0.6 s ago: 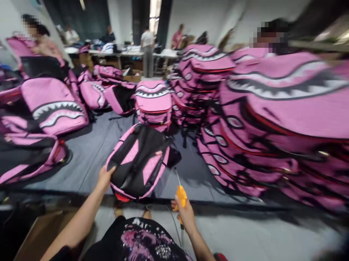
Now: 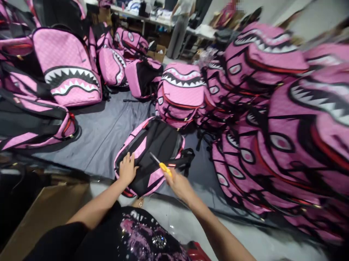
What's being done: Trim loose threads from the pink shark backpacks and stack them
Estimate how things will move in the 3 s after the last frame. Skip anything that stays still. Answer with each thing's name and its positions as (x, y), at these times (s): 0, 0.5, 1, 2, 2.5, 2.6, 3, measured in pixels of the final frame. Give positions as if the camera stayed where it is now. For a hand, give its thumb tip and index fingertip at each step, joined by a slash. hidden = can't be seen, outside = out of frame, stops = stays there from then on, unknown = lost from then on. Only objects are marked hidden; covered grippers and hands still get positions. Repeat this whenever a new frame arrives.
yellow air blow gun: (165, 170) (168, 165) (171, 161) (190, 192) (158, 203) (156, 190) (157, 192)
left hand: (138, 167)/(135, 154) (129, 156)/(132, 161) (140, 168)/(139, 157) (159, 180)/(162, 171) (126, 157)/(128, 157) (128, 155)/(130, 157) (131, 151)/(136, 156)

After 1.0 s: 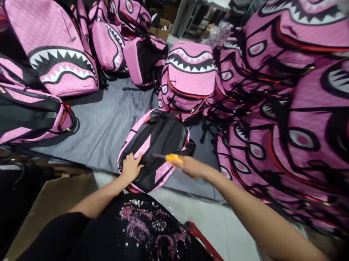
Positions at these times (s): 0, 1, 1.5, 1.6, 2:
yellow air blow gun: (173, 159) (193, 190) (160, 199) (157, 186) (159, 187)
left hand: (140, 166)/(140, 154) (160, 177)/(163, 168) (126, 154)/(127, 155) (128, 152)/(130, 154) (131, 148)/(136, 154)
right hand: (173, 155)/(175, 158) (198, 186)/(194, 186) (158, 204)/(163, 204) (156, 191)/(161, 191) (157, 191)/(160, 189)

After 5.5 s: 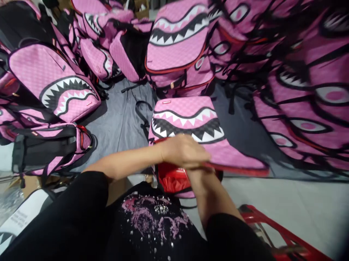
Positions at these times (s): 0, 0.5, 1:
pink shark backpack: (188, 138) (167, 133) (159, 143)
left hand: (207, 164)/(196, 161) (185, 132)/(175, 140) (167, 123)/(165, 133)

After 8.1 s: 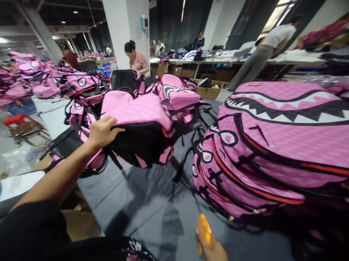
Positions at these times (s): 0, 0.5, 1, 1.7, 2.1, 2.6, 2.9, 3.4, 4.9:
yellow air blow gun: (204, 229) (184, 238) (156, 250) (142, 195) (135, 178) (135, 202) (126, 204) (127, 198) outside
pink shark backpack: (139, 127) (144, 201) (137, 185) (128, 192) (129, 191) (131, 189) (133, 191) (131, 192) (143, 199)
left hand: (120, 129)/(113, 127) (168, 200)/(171, 177) (121, 186)/(125, 179) (111, 177)/(112, 183) (113, 182)/(115, 185) (114, 179)/(118, 174) (116, 179)/(119, 175) (115, 181)/(117, 178) (137, 244)/(143, 225)

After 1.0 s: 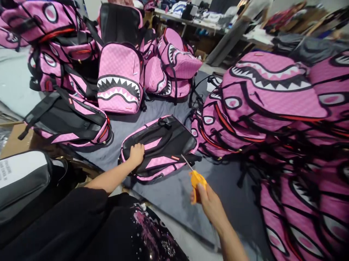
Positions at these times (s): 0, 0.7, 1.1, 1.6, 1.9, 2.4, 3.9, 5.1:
yellow air blow gun: (197, 183) (172, 153) (162, 141) (165, 160) (156, 163) (156, 159) (202, 198) (170, 199)
pink shark backpack: (159, 148) (153, 155) (153, 154) (154, 152) (156, 153) (155, 154) (166, 157) (161, 163)
left hand: (144, 151)/(144, 145) (131, 145)/(133, 151) (133, 149)/(136, 152) (137, 147)/(136, 142) (138, 147)/(136, 143) (137, 148)/(135, 146) (169, 186)/(169, 174) (141, 160)/(143, 162)
right hand: (197, 182)/(193, 185) (172, 153)/(174, 156) (161, 148)/(164, 149) (164, 161)/(170, 163) (158, 163)/(164, 164) (157, 161)/(162, 161) (208, 192)/(210, 193) (173, 210)/(173, 198)

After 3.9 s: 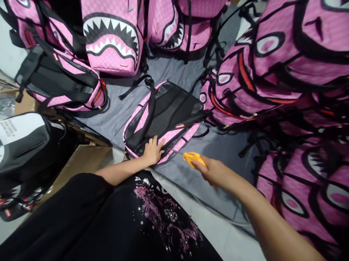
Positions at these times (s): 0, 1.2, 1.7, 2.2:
yellow air blow gun: (193, 159) (164, 161) (165, 164) (166, 167)
pink shark backpack: (162, 122) (156, 126) (156, 128) (161, 119)
left hand: (162, 149)/(164, 139) (136, 124)/(137, 126) (153, 93)/(164, 94) (144, 111)/(155, 118)
right hand: (199, 153)/(203, 155) (165, 170)/(166, 161) unknown

